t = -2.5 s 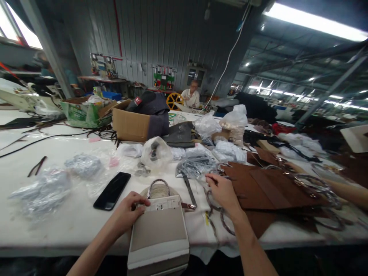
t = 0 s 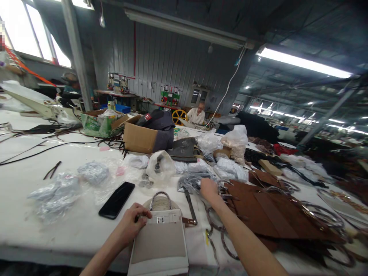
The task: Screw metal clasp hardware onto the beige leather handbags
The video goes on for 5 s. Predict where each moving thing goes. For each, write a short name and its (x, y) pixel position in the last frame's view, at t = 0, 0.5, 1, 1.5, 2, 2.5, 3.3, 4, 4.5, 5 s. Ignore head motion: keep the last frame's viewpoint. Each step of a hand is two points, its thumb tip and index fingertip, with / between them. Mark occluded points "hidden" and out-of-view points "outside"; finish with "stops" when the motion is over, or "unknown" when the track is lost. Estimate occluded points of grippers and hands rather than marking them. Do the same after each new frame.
beige leather handbag: (159, 245) (159, 248) (159, 249) (157, 250) (160, 256) (159, 257) (155, 260) (152, 261) (153, 260) (152, 258)
left hand: (146, 220)/(151, 219) (145, 220)/(151, 219) (145, 220)/(151, 219) (145, 220)/(151, 218) (144, 222)/(150, 219) (143, 223)/(149, 218) (140, 223)/(144, 212) stops
right hand: (202, 188)/(202, 186) (203, 182)/(202, 182) (203, 183)/(202, 179) (203, 182)/(200, 173) (160, 232)/(157, 228) (159, 235)/(159, 230) (144, 226)/(138, 224) (145, 219)/(144, 213) (142, 217)/(138, 218) (148, 215)/(143, 216)

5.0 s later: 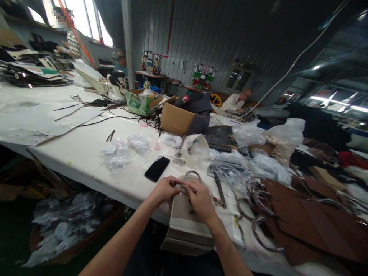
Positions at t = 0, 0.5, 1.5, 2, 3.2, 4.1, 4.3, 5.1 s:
left hand: (180, 190)/(183, 185) (179, 191)/(183, 183) (182, 192)/(184, 186) (178, 191)/(189, 185) (201, 196)/(207, 193) (201, 196)/(206, 190) (201, 196)/(206, 190) (204, 195)/(207, 190)
right hand: (187, 185)/(182, 185) (197, 211)/(191, 212) (195, 215)/(190, 210) (209, 201)/(207, 197) (217, 192)/(212, 189) (211, 195)/(205, 189) (211, 196)/(205, 193) (217, 196)/(216, 186)

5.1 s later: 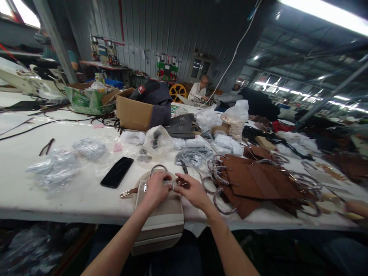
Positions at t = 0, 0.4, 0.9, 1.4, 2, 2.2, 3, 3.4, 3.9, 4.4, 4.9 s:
flat dark metal tool: (185, 169) (187, 173) (195, 184) (170, 181) (174, 176) (171, 180) (165, 182) (177, 170) (165, 174) (166, 183) (179, 178)
small silver clasp fitting: (173, 185) (173, 186) (170, 187) hidden hidden hidden hidden hidden hidden hidden (166, 188)
left hand: (169, 186)/(171, 180) (170, 186)/(171, 180) (169, 187)/(172, 182) (170, 186)/(174, 182) (170, 186)/(172, 183) (169, 187)/(172, 182) (171, 184)/(173, 182) (168, 187)/(173, 182) (167, 186)/(173, 183) (169, 186)/(173, 182) (131, 178)/(132, 175)
right hand: (178, 184)/(177, 174) (180, 170)/(185, 170) (192, 168)/(190, 173) (174, 166)/(176, 181) (178, 158)/(182, 173) (176, 157)/(181, 173) (165, 166)/(169, 181) (177, 146)/(182, 161) (163, 157)/(170, 169) (167, 167)/(171, 180) (186, 157)/(182, 164)

